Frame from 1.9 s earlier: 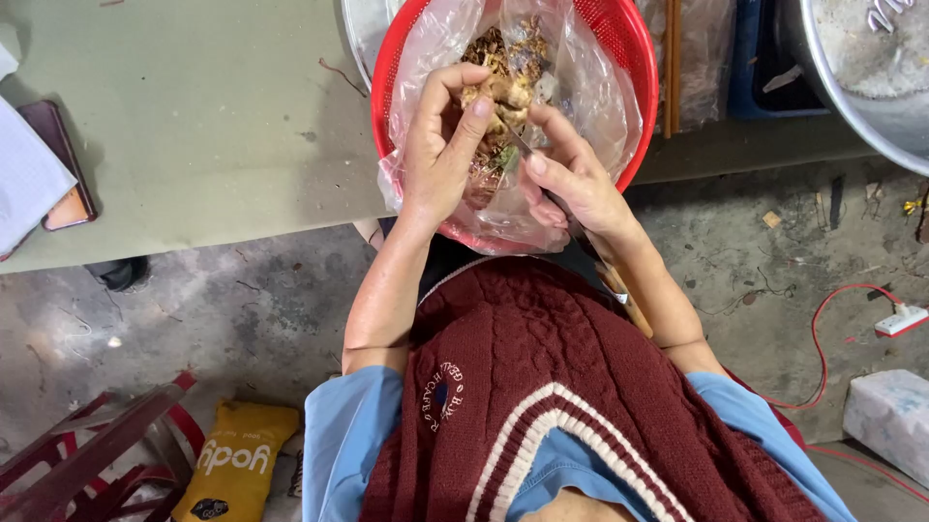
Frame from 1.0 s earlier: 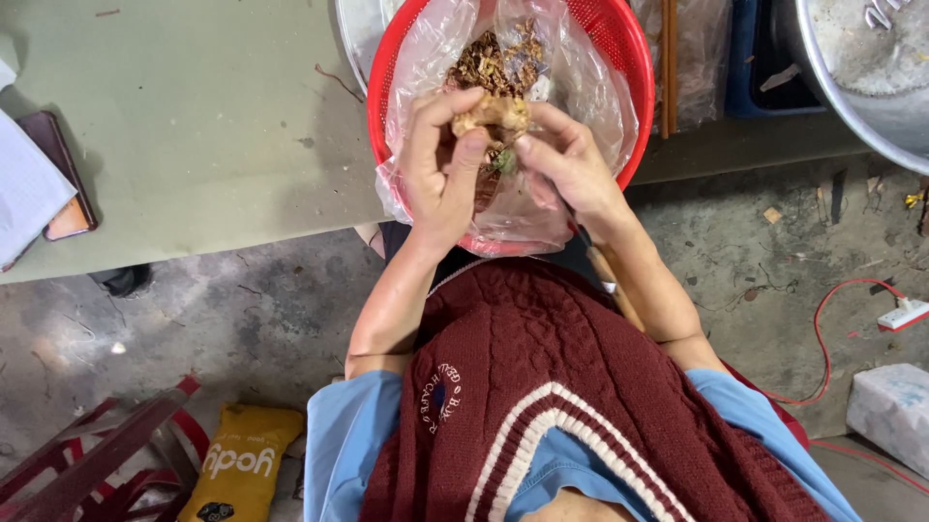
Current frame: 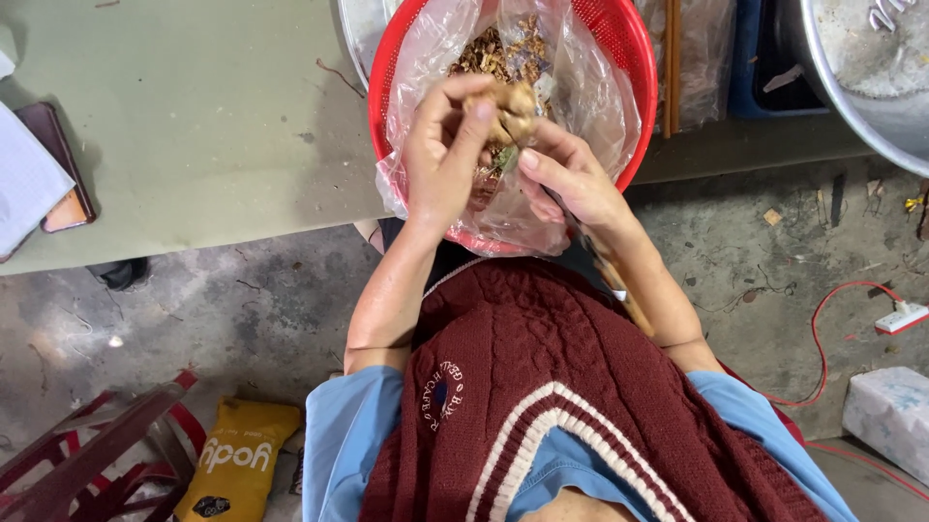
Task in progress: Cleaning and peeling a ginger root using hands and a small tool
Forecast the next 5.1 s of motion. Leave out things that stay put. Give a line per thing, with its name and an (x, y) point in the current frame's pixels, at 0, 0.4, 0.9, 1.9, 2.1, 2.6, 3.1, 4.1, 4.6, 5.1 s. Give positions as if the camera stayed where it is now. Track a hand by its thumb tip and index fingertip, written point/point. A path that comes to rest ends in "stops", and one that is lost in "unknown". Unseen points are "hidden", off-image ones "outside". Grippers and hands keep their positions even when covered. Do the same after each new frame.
left hand: (487, 106)/(488, 86) (491, 104)/(490, 85) (500, 114)/(493, 88) (496, 113)/(494, 89) (499, 116)/(498, 91) (464, 95)/(469, 77) (504, 118)/(498, 91) (483, 104)/(512, 87) (501, 118)/(510, 79) (474, 100)/(496, 124)
right hand: (521, 160)/(502, 138) (538, 161)/(518, 134) (517, 162)/(503, 115) (522, 174)/(506, 109) (522, 170)/(506, 115) (527, 168)/(514, 120) (524, 167)/(520, 136) (530, 164)/(533, 86) (535, 146)/(532, 76) (537, 138)/(517, 92)

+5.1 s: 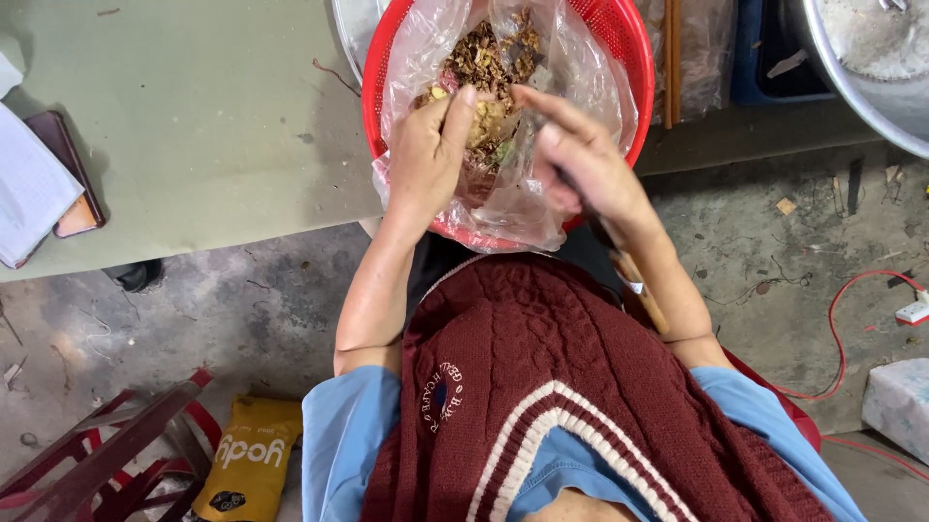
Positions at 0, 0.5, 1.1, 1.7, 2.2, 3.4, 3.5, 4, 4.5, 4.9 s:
knobby ginger root: (489, 116) (487, 131) (494, 129) (502, 116) (495, 118) (505, 119) (509, 113) (517, 104) (502, 102) (498, 104)
left hand: (468, 97)/(493, 121) (498, 110)/(494, 126) (504, 105)/(504, 129) (508, 116)/(504, 88) (476, 101)/(496, 94) (487, 121)/(503, 97) (490, 123)/(504, 92) (507, 122)/(496, 78) (506, 126)/(482, 78) (511, 129)/(476, 76)
right hand: (533, 134)/(512, 88) (527, 147)/(501, 108) (527, 139)/(505, 101) (533, 148)/(515, 86) (536, 143)/(516, 91) (568, 126)/(513, 96) (572, 136)/(535, 88) (574, 135)/(546, 87) (559, 132)/(539, 87) (550, 135)/(530, 80)

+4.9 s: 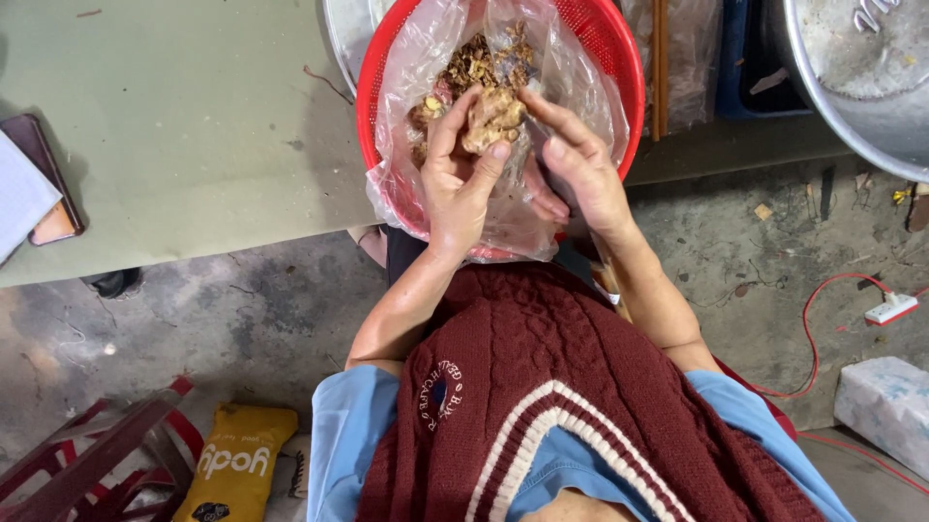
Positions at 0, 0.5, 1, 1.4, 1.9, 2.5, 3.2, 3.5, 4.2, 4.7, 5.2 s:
knife with wooden handle: (579, 226) (587, 218) (588, 220) (578, 250) (582, 248) (578, 254) (582, 247) (584, 241) (602, 219) (580, 244) (586, 232)
left hand: (506, 143)/(472, 91) (492, 147)/(477, 102) (501, 148)/(477, 103) (509, 150)/(477, 110) (498, 148)/(472, 106) (506, 156)/(477, 113) (503, 148)/(478, 106) (505, 152)/(490, 110) (503, 152)/(481, 95) (502, 145)/(492, 115) (502, 144)/(492, 122)
right hand: (545, 151)/(525, 96) (560, 140)/(525, 96) (559, 138)/(529, 97) (513, 170)/(529, 96) (526, 151)/(532, 94) (510, 167)/(530, 97) (532, 164)/(535, 99) (546, 147)/(538, 98) (575, 124)/(533, 89) (538, 177)/(523, 106) (544, 164)/(514, 108)

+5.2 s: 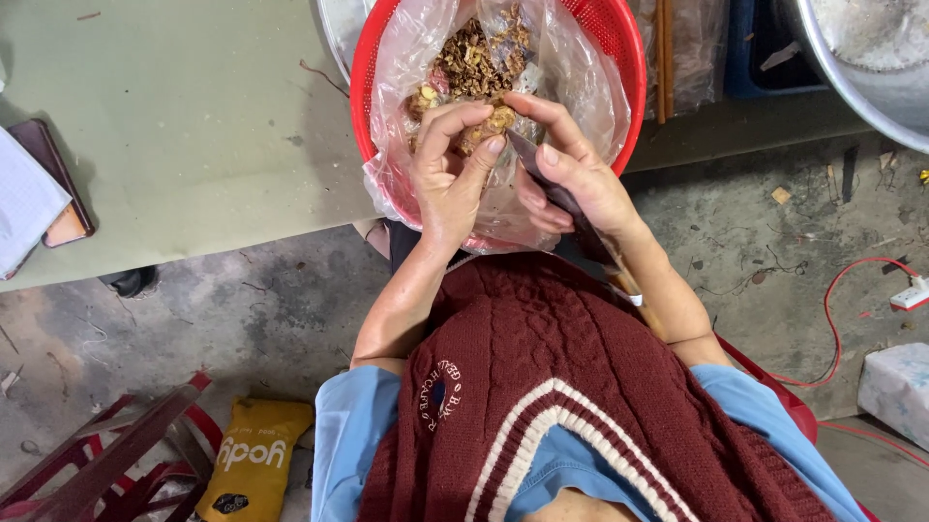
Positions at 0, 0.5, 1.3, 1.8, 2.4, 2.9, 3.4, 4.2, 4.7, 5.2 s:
knobby ginger root: (485, 126) (486, 127) (480, 127) (474, 133) (446, 129) (474, 116) (466, 121) (471, 118) (470, 113) (464, 111)
knife with wooden handle: (584, 225) (603, 215) (594, 224) (589, 225) (560, 238) (577, 232) (577, 213) (565, 242) (574, 226) (567, 229)
left hand: (497, 137)/(486, 114) (491, 134)/(487, 109) (496, 132)/(491, 104) (492, 139)/(484, 106) (465, 152)/(437, 106) (494, 143)/(458, 86) (485, 150)/(448, 93) (475, 144)/(452, 94) (459, 135)/(445, 94) (464, 142)/(433, 88)
right hand: (538, 157)/(508, 100) (550, 129)/(506, 103) (545, 145)/(510, 107) (550, 143)/(510, 107) (507, 163)/(477, 115) (524, 149)/(500, 89) (544, 120)/(488, 92) (516, 174)/(507, 94) (525, 136)/(496, 85) (529, 151)/(502, 103)

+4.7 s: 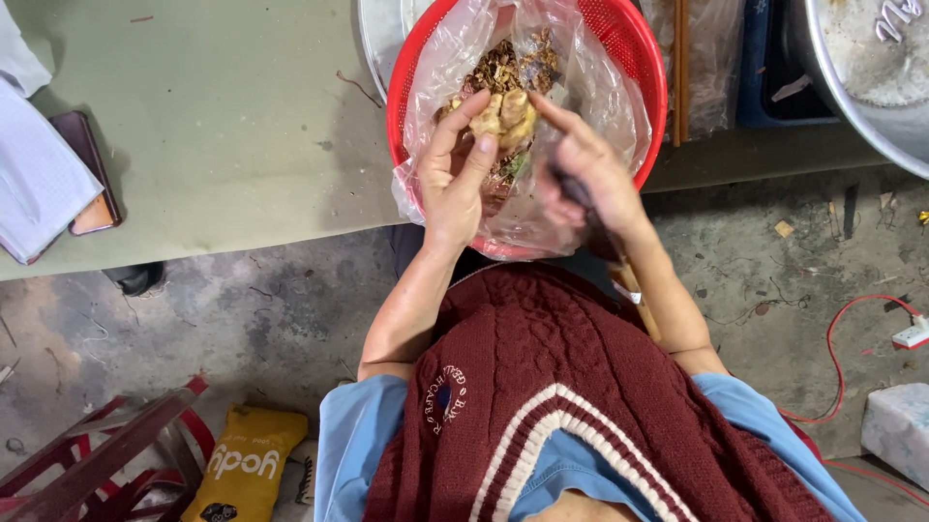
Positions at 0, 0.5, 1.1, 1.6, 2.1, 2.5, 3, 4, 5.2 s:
knobby ginger root: (504, 117) (498, 116) (495, 116) (496, 119) (496, 122) (500, 125) (499, 128) (504, 129) (514, 144)
knife with wooden handle: (598, 229) (591, 231) (591, 232) (587, 244) (590, 246) (591, 245) (594, 248) (579, 249) (581, 255)
left hand: (492, 138)/(481, 99) (496, 144)/(470, 93) (507, 145)/(471, 113) (514, 151)/(473, 92) (511, 149)/(476, 96) (507, 149)/(481, 98) (506, 152)/(486, 97) (512, 126)/(519, 109) (520, 104)/(515, 131)
right hand: (557, 140)/(528, 94) (559, 155)/(535, 109) (560, 154)/(526, 110) (538, 178)/(528, 110) (536, 181)/(524, 117) (542, 182)/(542, 119) (537, 181)/(543, 107) (508, 179)/(505, 135) (514, 185)/(510, 140)

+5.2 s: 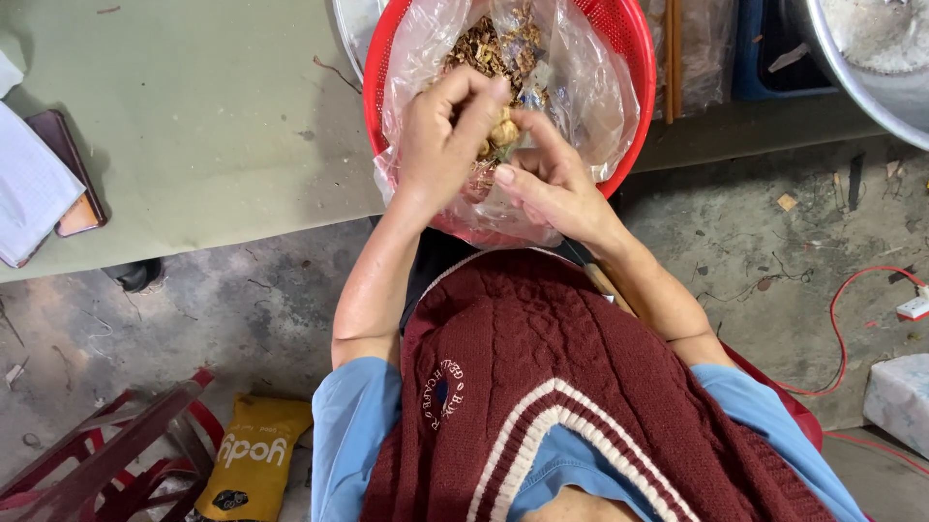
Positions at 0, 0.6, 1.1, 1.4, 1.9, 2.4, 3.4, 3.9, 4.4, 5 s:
knobby ginger root: (496, 130) (475, 116) (484, 117) (495, 124) (490, 136) (488, 131) (484, 134) (487, 138) (492, 115) (512, 113)
knife with wooden handle: (570, 244) (572, 238) (585, 245) (575, 245) (571, 243) (572, 243) (574, 243) (575, 241) (595, 240) (587, 234)
left hand: (500, 88)/(498, 116) (448, 59)/(482, 91) (459, 80)/(492, 94) (487, 86)/(516, 107) (486, 93)/(495, 116) (475, 78)/(492, 100) (468, 76)/(486, 103) (468, 86)/(491, 111) (494, 120)/(496, 86) (501, 142)/(507, 100)
right hand: (498, 173)/(494, 125) (517, 182)/(491, 148) (523, 173)/(509, 134) (511, 181)/(506, 113) (495, 183)/(489, 148) (507, 183)/(493, 128) (512, 185)/(488, 140) (511, 181)/(501, 145) (530, 146)/(525, 101) (535, 172)/(530, 101)

